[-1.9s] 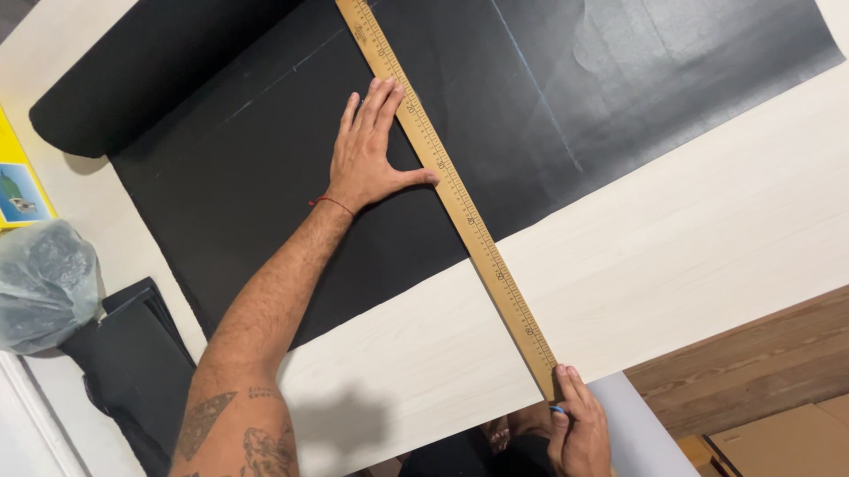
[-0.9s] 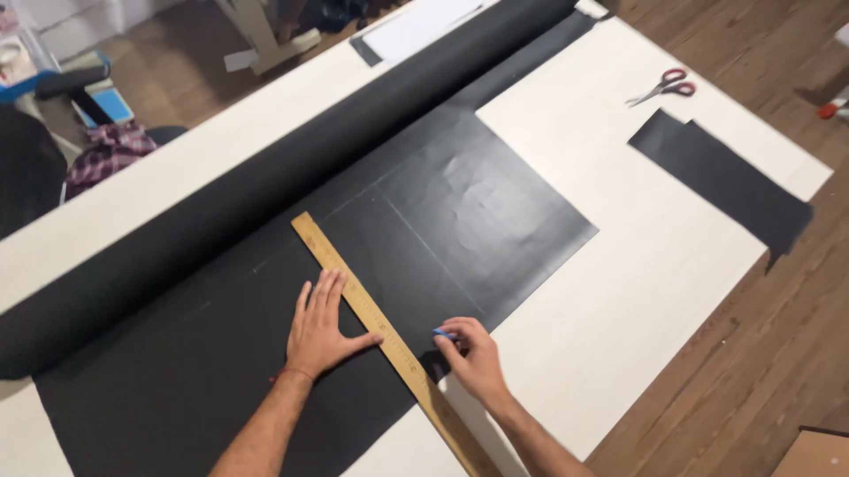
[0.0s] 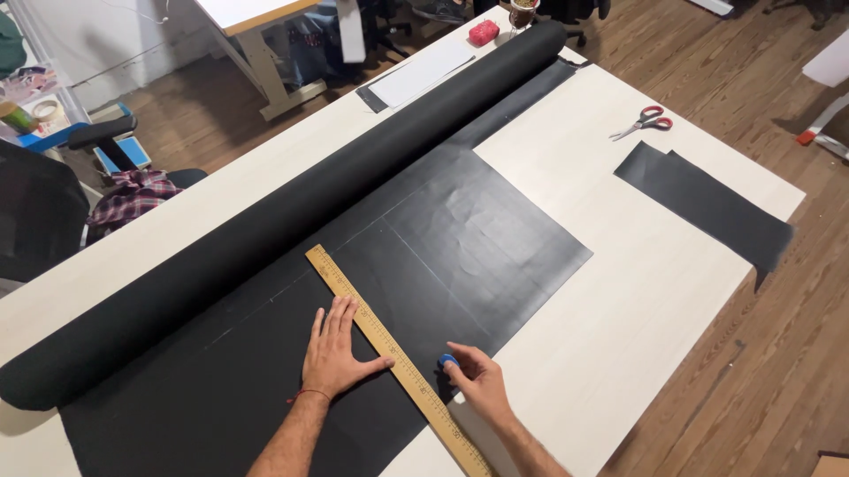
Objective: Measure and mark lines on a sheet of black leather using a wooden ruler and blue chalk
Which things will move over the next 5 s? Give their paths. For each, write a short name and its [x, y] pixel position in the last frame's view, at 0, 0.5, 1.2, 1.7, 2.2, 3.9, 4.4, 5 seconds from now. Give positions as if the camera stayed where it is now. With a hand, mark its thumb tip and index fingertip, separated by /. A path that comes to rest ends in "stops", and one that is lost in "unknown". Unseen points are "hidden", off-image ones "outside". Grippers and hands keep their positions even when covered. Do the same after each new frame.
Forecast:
wooden ruler: [413, 379] [415, 382] [414, 384] [439, 421] [431, 415] [406, 364] [447, 389] [498, 421]
blue chalk: [447, 359] [453, 356] [450, 364] [445, 386] [440, 395] [505, 416] [590, 476] outside
right hand: [446, 363]/[446, 347] [452, 362]/[453, 357] [451, 362]/[449, 351] [445, 391]/[446, 378] [440, 401]/[439, 391] [508, 421]/[507, 412] unknown

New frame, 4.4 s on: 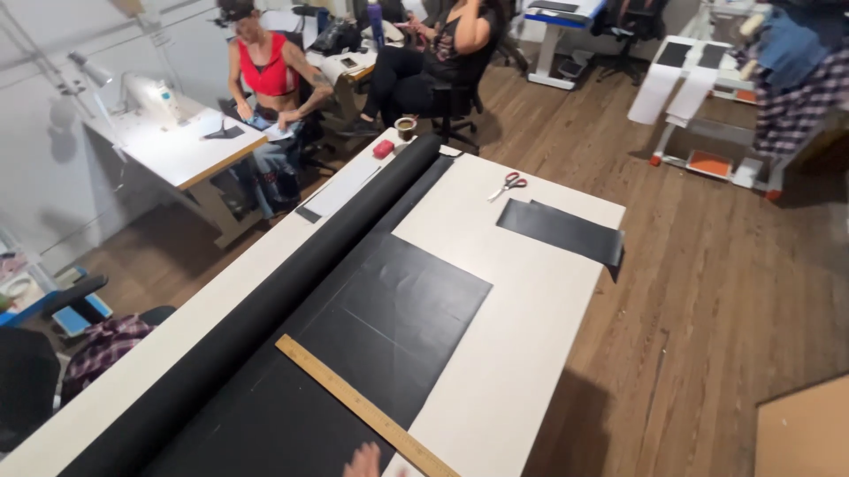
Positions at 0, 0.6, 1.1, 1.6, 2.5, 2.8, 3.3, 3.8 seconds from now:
wooden ruler: [413, 414] [458, 427] [535, 325] [474, 378] [482, 360] [492, 345] [449, 324] [395, 313]
blue chalk: [532, 445] outside [661, 438] [633, 361] [495, 365] [433, 367] [437, 303] [397, 295]

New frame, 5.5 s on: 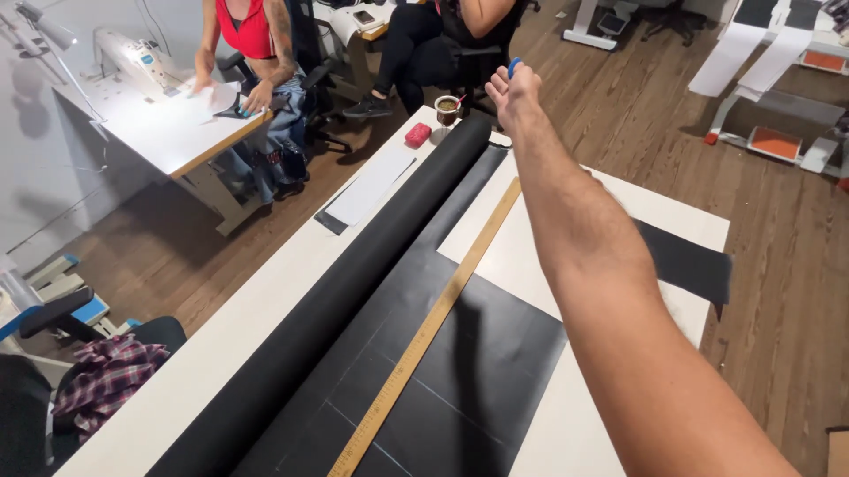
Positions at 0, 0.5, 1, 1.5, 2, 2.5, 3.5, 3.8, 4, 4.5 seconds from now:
wooden ruler: hidden hidden [424, 334] [410, 332] [402, 314] [407, 298] [407, 310] stops
blue chalk: [513, 66] [501, 60] [440, 92] [383, 383] [390, 377] [387, 379] [376, 387] [376, 384] [374, 392] [378, 387]
right hand: [518, 65]/[517, 67] [506, 69]/[509, 63] [443, 95]/[442, 103] [385, 381]/[383, 374] [390, 378]/[390, 372] [385, 378]/[386, 373] [377, 389]/[368, 380] [376, 386]/[370, 380] [374, 393]/[369, 387] [381, 388]/[364, 378]

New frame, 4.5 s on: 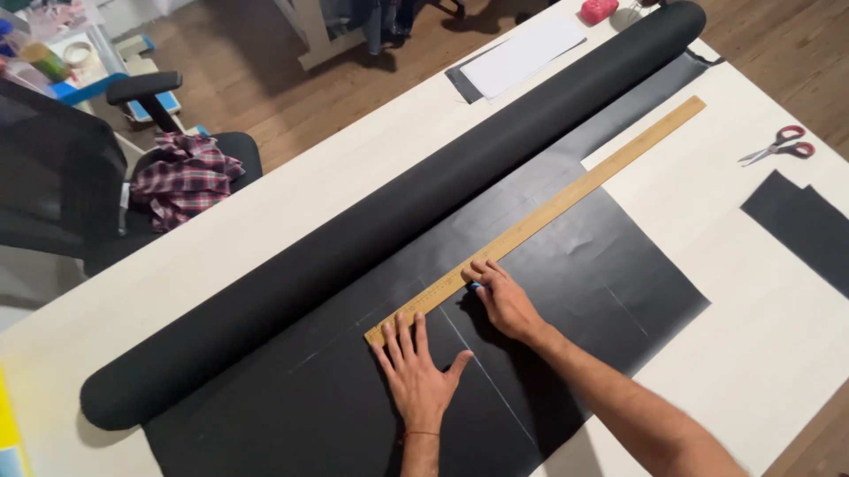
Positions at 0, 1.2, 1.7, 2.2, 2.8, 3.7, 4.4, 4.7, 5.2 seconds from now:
wooden ruler: [541, 216] [572, 261] [574, 275] [561, 303] [561, 311] [542, 330] [516, 352] [510, 357] [508, 360]
blue chalk: [476, 285] [556, 290] [567, 302] [580, 309] [585, 319] [587, 317] [424, 401] [424, 398] [420, 389]
left hand: [473, 352]/[417, 313] [524, 408]/[457, 367] [526, 417]/[461, 375] [537, 426]/[472, 381] [538, 437]/[472, 394] [540, 446]/[472, 400] [537, 448]/[472, 402] [534, 447]/[473, 401] [530, 447]/[471, 400]
right hand: [479, 287]/[463, 271] [555, 295]/[558, 288] [564, 304]/[567, 298] [582, 307]/[562, 296] [586, 318]/[566, 298] [593, 319]/[568, 311] [421, 406]/[416, 401] [423, 409]/[417, 402] [414, 400]/[410, 394]

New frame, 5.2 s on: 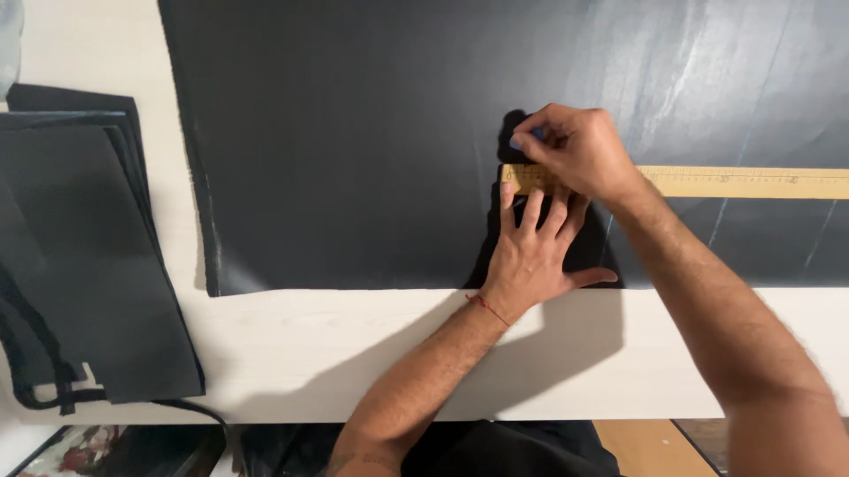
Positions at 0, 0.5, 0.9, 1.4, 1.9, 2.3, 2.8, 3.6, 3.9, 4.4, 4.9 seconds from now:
wooden ruler: [696, 182] [713, 183] [756, 189] [765, 261] [742, 296] [713, 294] [685, 305] [658, 301] [661, 305] [706, 325] [665, 354]
blue chalk: [533, 135] [535, 140] [822, 167] [786, 269] [788, 306] [785, 301] [529, 252] [514, 251] [519, 239] hidden hidden
left hand: [617, 279]/[589, 191] [622, 280]/[592, 191] [618, 242]/[596, 188] [618, 337]/[596, 269] [613, 364]/[593, 298] [607, 361]/[590, 298] [596, 359]/[574, 303] [585, 350]/[568, 299] [586, 351]/[573, 300] [552, 350]/[531, 320] [409, 370]/[385, 343]
right hand: [518, 142]/[516, 132] [531, 135]/[525, 127] [824, 171]/[832, 154] [786, 270]/[788, 260] [789, 308]/[789, 297] [787, 306]/[783, 275] [516, 260]/[517, 249] [496, 257]/[496, 246] [501, 243]/[499, 233] [769, 295]/[769, 288] [648, 323]/[645, 317]

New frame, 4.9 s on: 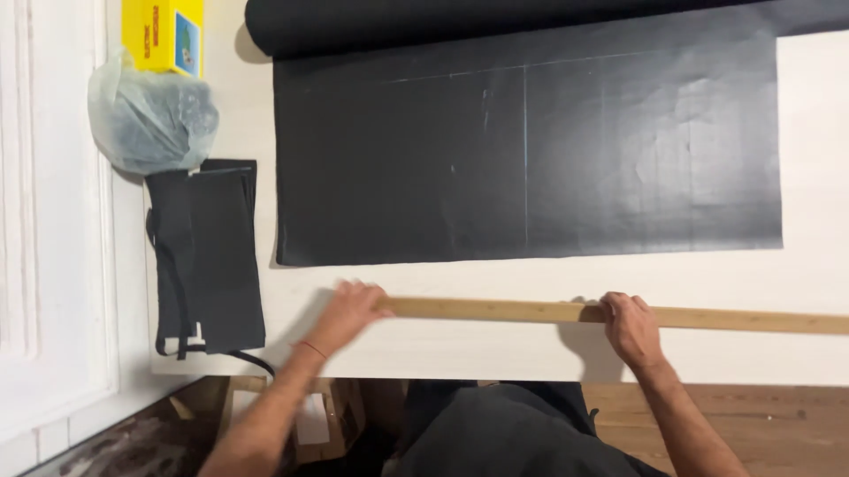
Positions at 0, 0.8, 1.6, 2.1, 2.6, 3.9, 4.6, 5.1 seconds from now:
wooden ruler: [597, 313] [436, 255] [436, 246] [434, 241] [434, 240] [435, 245] [435, 241] [437, 231]
blue chalk: hidden hidden hidden hidden hidden [501, 253] [460, 314] [459, 88]
left hand: [394, 317]/[380, 303] [434, 169]/[429, 116] [433, 167]/[438, 108] [432, 168]/[435, 107] [431, 166]/[435, 104] [434, 170]/[439, 108] stops
right hand: [598, 304]/[600, 304] [443, 341]/[449, 336] [439, 358]/[443, 353] [436, 356]/[439, 352] [435, 358]/[438, 353] [496, 254]/[505, 247] [454, 317]/[463, 312] [457, 90]/[459, 86]

